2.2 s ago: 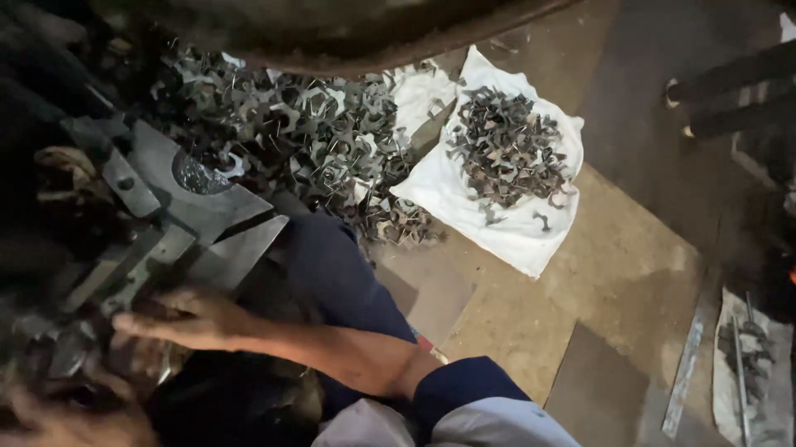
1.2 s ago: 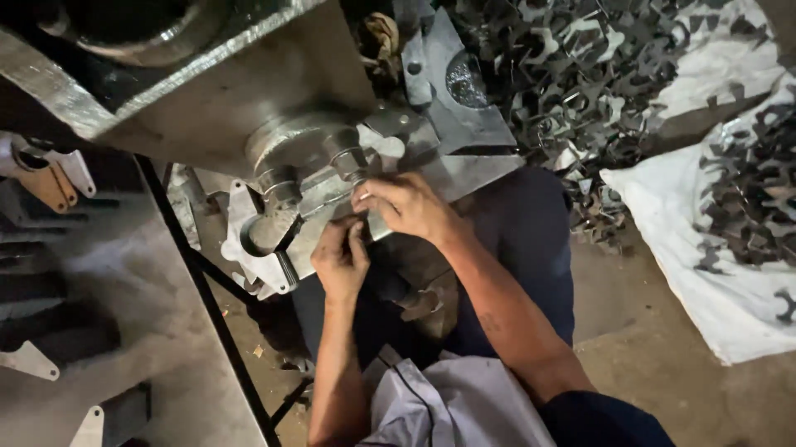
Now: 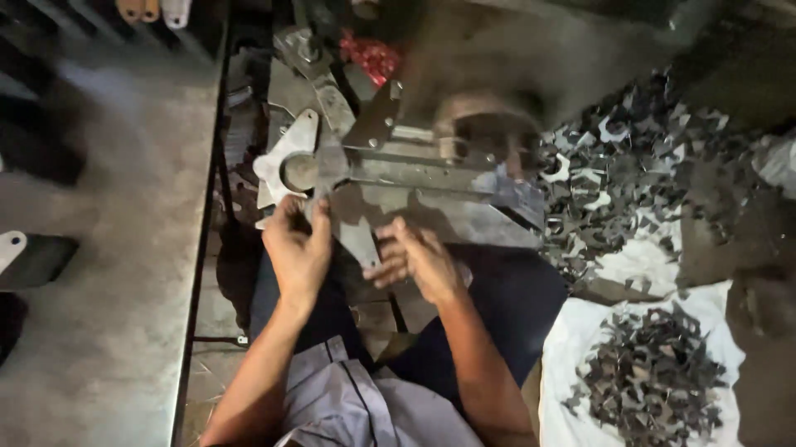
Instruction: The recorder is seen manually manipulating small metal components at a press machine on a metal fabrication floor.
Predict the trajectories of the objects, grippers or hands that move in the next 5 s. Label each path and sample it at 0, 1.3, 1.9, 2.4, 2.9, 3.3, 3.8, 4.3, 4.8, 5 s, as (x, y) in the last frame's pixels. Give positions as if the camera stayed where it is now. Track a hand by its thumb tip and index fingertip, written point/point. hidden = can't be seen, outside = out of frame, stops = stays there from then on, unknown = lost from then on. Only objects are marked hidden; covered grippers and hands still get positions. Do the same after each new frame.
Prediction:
flat notched metal plate: (336, 201) (389, 170) (389, 195) (456, 164) (471, 162) hidden hidden hidden hidden hidden
flat notched metal plate: (274, 168) (274, 168) (274, 168) (274, 168) (281, 178) (273, 169) (329, 188) (363, 173) (357, 176) (387, 175)
left hand: (324, 201)/(316, 215) (378, 206)/(368, 193) (380, 195)/(379, 186) (350, 203)/(344, 189) (281, 179)/(251, 194) (261, 171)/(242, 174) (320, 190)/(311, 199) (351, 203)/(343, 203) (352, 213)/(344, 207) (378, 190)/(369, 161)
right hand: (407, 220)/(380, 236) (441, 196)/(397, 215) (436, 222)/(424, 222) (438, 207)/(427, 193) (452, 183)/(453, 165) (637, 191)/(617, 167) (373, 232)/(344, 240) (380, 192)/(374, 208) (389, 188)/(373, 210) (431, 196)/(397, 205)

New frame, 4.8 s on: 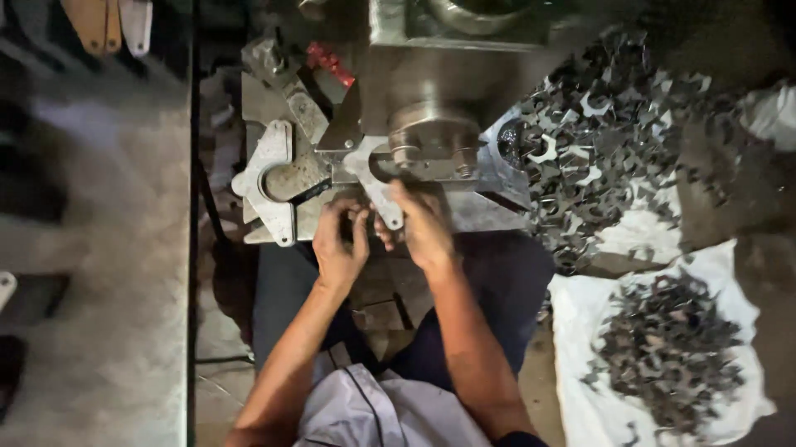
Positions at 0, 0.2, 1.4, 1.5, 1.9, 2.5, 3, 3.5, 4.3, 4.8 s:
flat notched metal plate: (367, 174) (398, 171) (474, 156) (468, 149) (450, 166) hidden hidden hidden hidden hidden
flat notched metal plate: (252, 183) (252, 183) (279, 162) (269, 166) (283, 224) (359, 199) (370, 182) (380, 193) (430, 179) (403, 191)
flat notched metal plate: hidden hidden hidden hidden hidden (256, 202) (256, 202) (256, 202) (247, 197) (243, 223)
left hand: (363, 210)/(355, 205) (389, 187)/(380, 159) (265, 171)/(240, 189) (258, 173)/(234, 195) (263, 210)/(256, 206) (351, 171)/(351, 187) (365, 235)/(347, 215) (363, 186)/(362, 181) (230, 219)/(200, 236) (213, 239)/(208, 250)
right hand: (399, 184)/(384, 206) (442, 189)/(408, 200) (426, 189)/(441, 166) (418, 188)/(452, 150) (467, 182)/(465, 167) (381, 209)/(372, 219) (419, 211)/(383, 228) (446, 222)/(426, 217) (399, 213)/(407, 189) (427, 201)/(425, 195)

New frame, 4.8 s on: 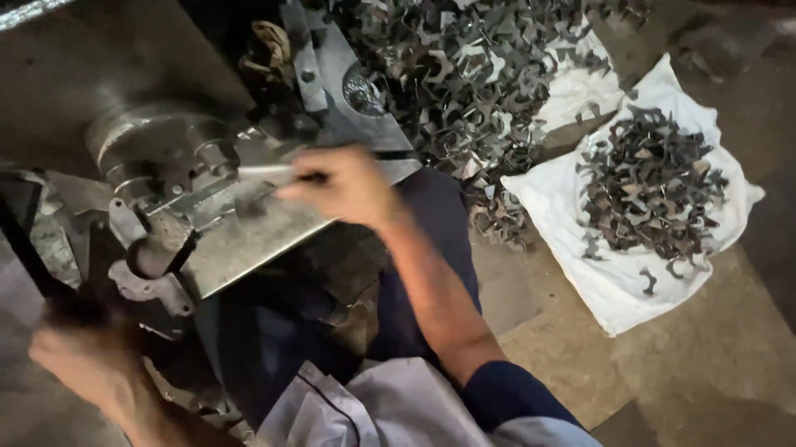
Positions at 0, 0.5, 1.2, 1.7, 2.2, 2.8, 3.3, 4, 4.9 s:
flat notched metal plate: (134, 273) (248, 176) (240, 170) (263, 160) (282, 177) (306, 116) (404, 126) hidden hidden
flat notched metal plate: hidden (125, 236) (125, 236) (125, 236) (125, 236) (134, 215) (133, 238) (246, 159) (235, 176)
left hand: (105, 303)/(108, 315) (223, 167)/(230, 182) (248, 232)/(237, 231) (238, 190)/(224, 166) (252, 210)/(252, 197) (130, 222)/(101, 240) (134, 229)/(121, 247) (232, 163)/(235, 185) (236, 174)/(244, 168)
right hand: (302, 170)/(298, 164) (281, 189)/(276, 212) (257, 179)/(262, 200) (307, 153)/(299, 148) (293, 183)/(281, 186) (291, 165)/(290, 130) (415, 109)/(404, 87) (284, 172)/(286, 189) (293, 199)/(284, 208)

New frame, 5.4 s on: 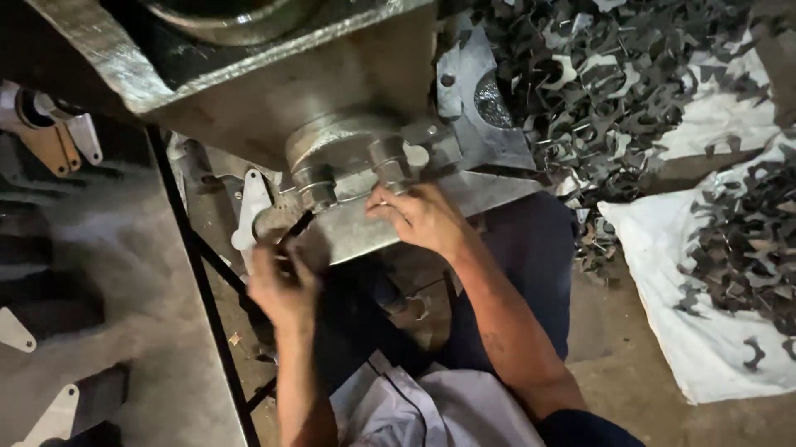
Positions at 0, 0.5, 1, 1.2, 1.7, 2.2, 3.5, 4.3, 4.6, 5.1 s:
flat notched metal plate: (400, 161) (413, 143) hidden hidden hidden hidden hidden hidden hidden hidden
flat notched metal plate: (249, 223) (257, 224) (257, 245) (323, 225) (326, 181) (331, 180) (406, 149) (473, 163) hidden hidden
flat notched metal plate: hidden hidden hidden (230, 239) (230, 239) (230, 239) (261, 227) (259, 233) (254, 240) (298, 210)
left hand: (292, 249)/(277, 239) (256, 234)/(244, 254) (256, 243)/(252, 258) (314, 219)/(314, 232) (328, 219)/(327, 226) (333, 222)/(312, 208) (261, 237)/(244, 258) (245, 240)/(240, 255) (259, 237)/(243, 247) (316, 222)/(314, 227)
right hand: (382, 209)/(372, 202) (405, 171)/(402, 156) (514, 137)/(471, 145) (364, 227)/(358, 244) (348, 197)/(352, 216) (383, 187)/(348, 217) (389, 191)/(382, 165) (496, 147)/(484, 140) (355, 248)/(353, 258) (342, 224)/(349, 245)

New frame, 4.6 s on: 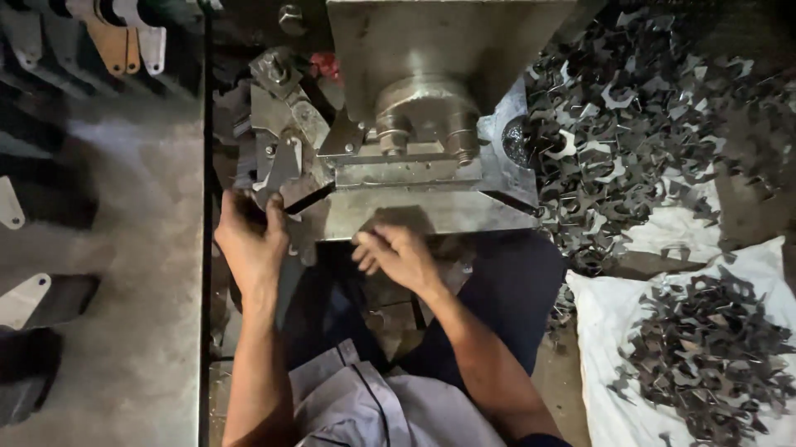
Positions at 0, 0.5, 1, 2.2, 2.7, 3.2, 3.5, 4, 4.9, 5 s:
flat notched metal plate: (276, 192) (327, 178) (330, 171) (379, 178) (420, 150) (433, 136) (630, 114) hidden hidden hidden
flat notched metal plate: hidden (247, 198) (247, 198) (247, 198) (247, 198) (253, 185) (249, 177) (323, 214) (333, 174) (332, 176)
left hand: (278, 193)/(259, 197) (336, 195)/(331, 200) (323, 206)/(315, 202) (354, 193)/(353, 181) (342, 197)/(343, 190) (249, 186)/(226, 202) (234, 182)/(220, 195) (307, 206)/(306, 220) (318, 203)/(314, 202) (320, 209)/(312, 204)
right hand: (365, 232)/(358, 242) (360, 205)/(359, 227) (361, 186)/(360, 211) (401, 206)/(393, 210) (387, 187)/(383, 180) (415, 164)/(412, 152) (568, 165)/(541, 149) (347, 242)/(332, 262) (353, 186)/(347, 208) (367, 181)/(342, 205)

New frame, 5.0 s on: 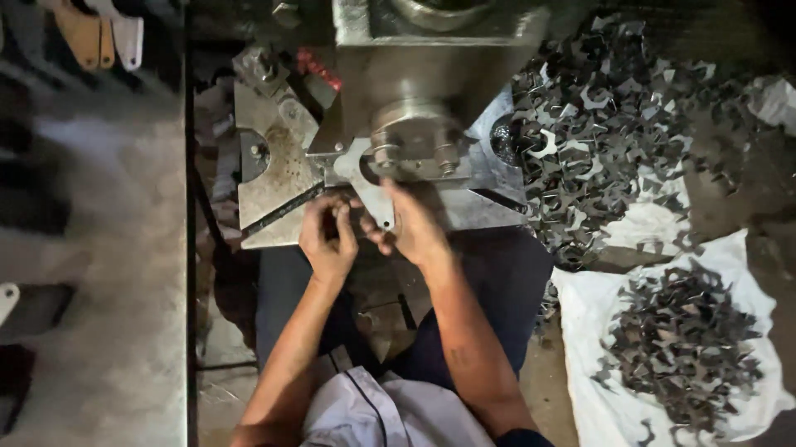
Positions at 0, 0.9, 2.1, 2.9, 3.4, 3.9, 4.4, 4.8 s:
flat notched metal plate: (356, 176) (401, 184) (491, 183) hidden hidden hidden hidden hidden
stack of notched metal plates: (21, 312) (21, 312) (21, 312) (21, 312) outside outside outside (76, 363)
left hand: (341, 208)/(334, 203) (375, 208)/(380, 198) (375, 213)/(366, 213) (352, 234)/(348, 223) (12, 295)/outside outside (2, 301)/outside (119, 327)/(90, 330)
right hand: (391, 183)/(362, 206) (408, 194)/(398, 193) (542, 182)/(533, 166) (394, 204)/(388, 211) (380, 212)/(379, 217) (358, 224)/(356, 227) (304, 260)/(301, 269) (206, 351)/(208, 360)

